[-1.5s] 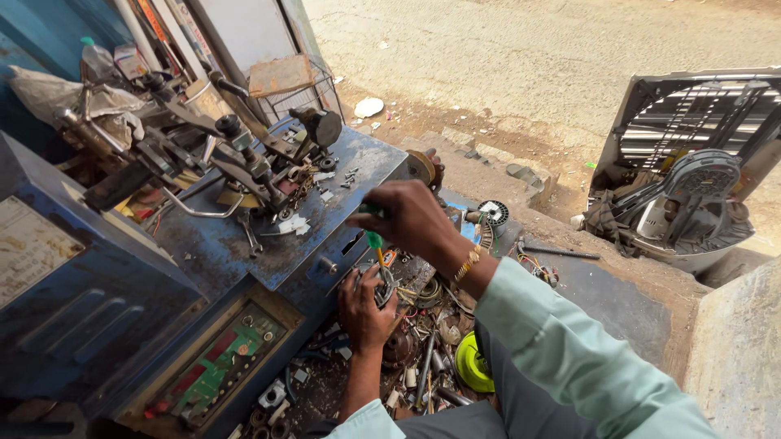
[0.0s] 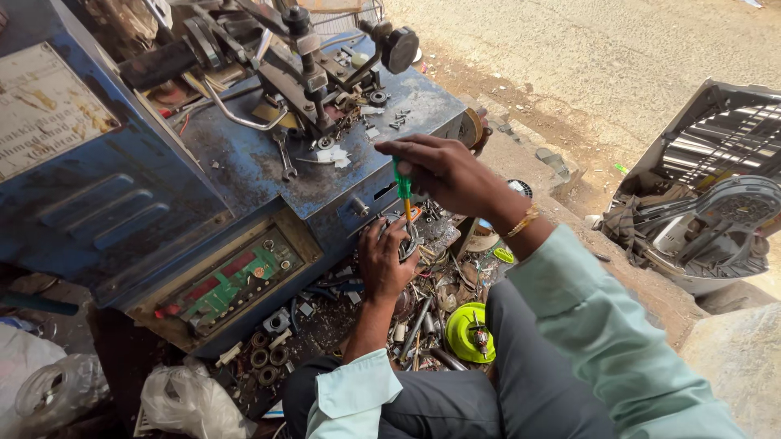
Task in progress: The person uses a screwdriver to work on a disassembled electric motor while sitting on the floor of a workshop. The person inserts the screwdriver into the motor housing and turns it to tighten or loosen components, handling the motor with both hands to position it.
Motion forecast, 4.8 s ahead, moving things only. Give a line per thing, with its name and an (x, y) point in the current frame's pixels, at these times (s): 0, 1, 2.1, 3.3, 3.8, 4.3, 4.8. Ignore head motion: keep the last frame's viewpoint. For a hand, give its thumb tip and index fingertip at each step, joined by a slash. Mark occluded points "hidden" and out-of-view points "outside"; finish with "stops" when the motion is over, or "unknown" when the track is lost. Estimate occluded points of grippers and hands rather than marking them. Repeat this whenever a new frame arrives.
green-handled screwdriver: (405, 195) (409, 198) (414, 197) (426, 194) (416, 192) (405, 195) (409, 200)
right hand: (401, 170)/(382, 148) (412, 171)/(395, 148) (411, 165)/(403, 148) (421, 160)/(424, 145) (405, 160)/(409, 140) (389, 164)/(394, 145) (393, 173)/(396, 149)

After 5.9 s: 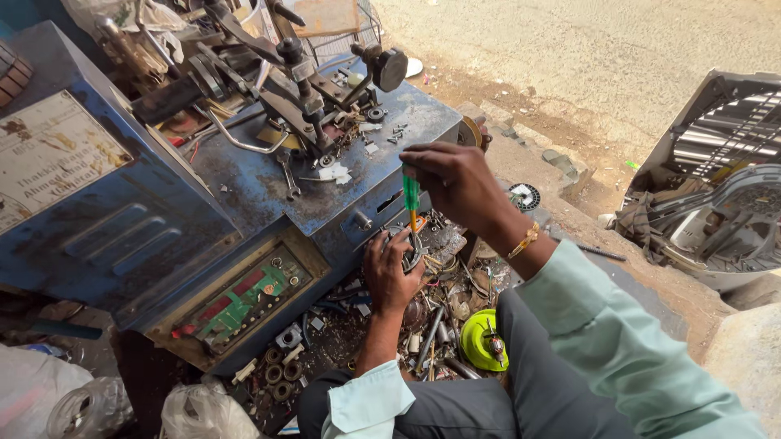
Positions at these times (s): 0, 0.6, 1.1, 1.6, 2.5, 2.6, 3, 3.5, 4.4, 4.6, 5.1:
right hand: (406, 168)/(403, 158) (405, 182)/(417, 171) (405, 188)/(400, 172) (405, 175)/(428, 169) (402, 174)/(417, 165) (403, 167)/(414, 160) (407, 175)/(428, 156) (400, 174)/(413, 162) (404, 178)/(393, 163) (400, 186)/(415, 174) (413, 173)/(405, 166)

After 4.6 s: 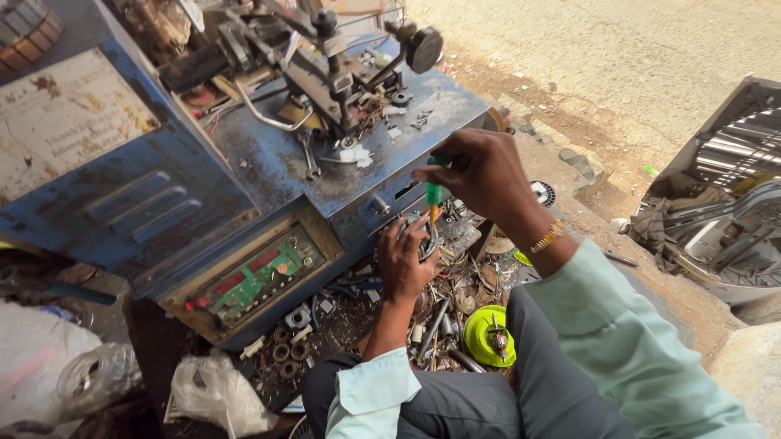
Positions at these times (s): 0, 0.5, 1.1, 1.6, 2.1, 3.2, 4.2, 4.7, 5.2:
right hand: (422, 173)/(438, 161) (437, 160)/(430, 153) (428, 170)/(437, 150) (424, 172)/(431, 156) (437, 168)/(428, 152) (433, 168)/(431, 154) (429, 166)/(426, 155) stops

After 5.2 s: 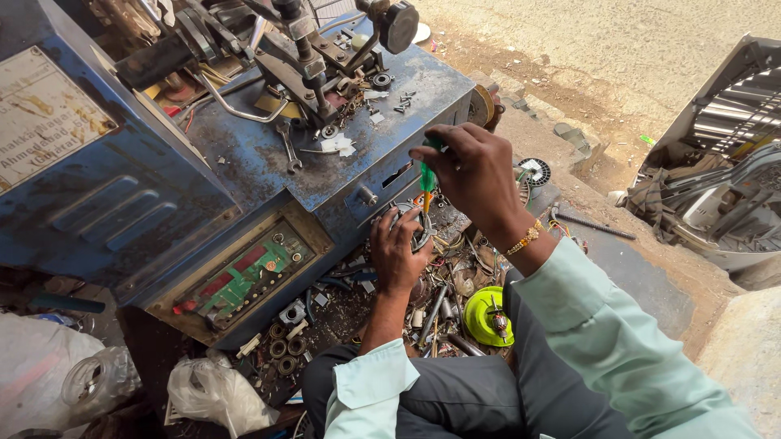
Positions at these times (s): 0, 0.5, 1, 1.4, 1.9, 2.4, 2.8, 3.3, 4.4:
green-handled screwdriver: (427, 189) (421, 190) (415, 191) (416, 187) (417, 189) (420, 182) (414, 155) (473, 228) (452, 240)
left hand: (430, 238)/(418, 226) (422, 238)/(409, 226) (427, 233)/(414, 223) (431, 235)/(416, 224) (430, 238)/(415, 223) (430, 231)/(416, 218) (423, 236)/(408, 220) (424, 244)/(410, 229) (419, 238)/(374, 227)
right hand: (411, 153)/(426, 136) (403, 157)/(419, 137) (380, 136)/(395, 172) (420, 135)/(412, 161) (424, 147)/(404, 156) (421, 140)/(405, 144) (424, 112)/(407, 122) (450, 219)/(448, 219) (428, 242)/(429, 247)

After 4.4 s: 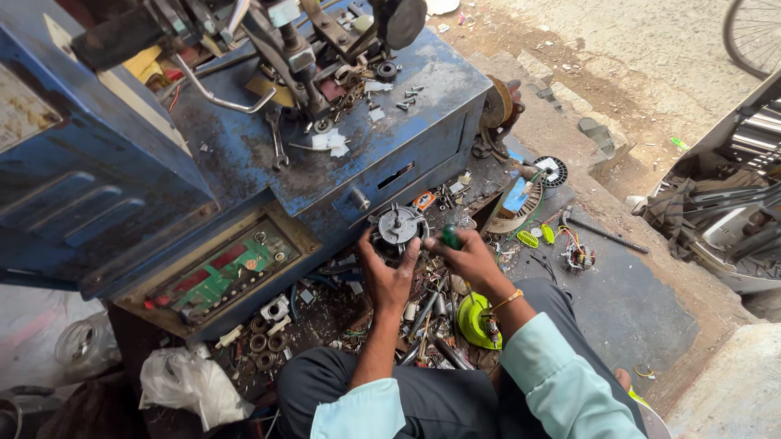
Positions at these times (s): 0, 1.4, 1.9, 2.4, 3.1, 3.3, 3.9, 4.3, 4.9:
green-handled screwdriver: (454, 245) (448, 261) (436, 266) (485, 240) (472, 186) (463, 193) (456, 192) (436, 197) (422, 208)
left hand: (418, 244)/(373, 227) (401, 255)/(384, 213) (424, 255)/(378, 220) (412, 247)/(387, 219) (409, 254)/(403, 227) stops
right hand: (429, 246)/(429, 250) (427, 257)/(430, 255) (410, 275)/(425, 238) (496, 198)/(478, 205) (519, 156)/(480, 155) (504, 160)/(468, 159) (494, 163)/(460, 159) (457, 178)/(441, 139) (421, 205)/(430, 176)

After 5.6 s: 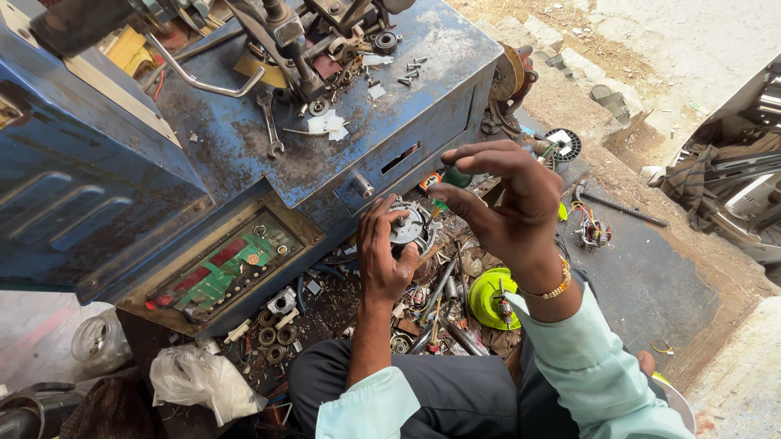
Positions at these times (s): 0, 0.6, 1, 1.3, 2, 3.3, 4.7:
green-handled screwdriver: (444, 200) (437, 198) (442, 200) (436, 200) (432, 194) (394, 194) (420, 199)
round metal electric motor: (409, 228) (407, 229) (406, 226) (408, 228) (404, 228) (402, 209) (400, 221)
left hand: (413, 241)/(403, 211) (412, 240)/(402, 212) (410, 240)/(401, 211) (411, 240)/(403, 211) (407, 240)/(398, 213) (423, 214)/(406, 198) (419, 223)/(403, 206)
right hand: (430, 189)/(455, 162) (446, 189)/(440, 160) (434, 196)/(444, 169) (434, 188)/(430, 155) (443, 188)/(440, 174) (358, 190)/(363, 184) (426, 161)/(414, 143)

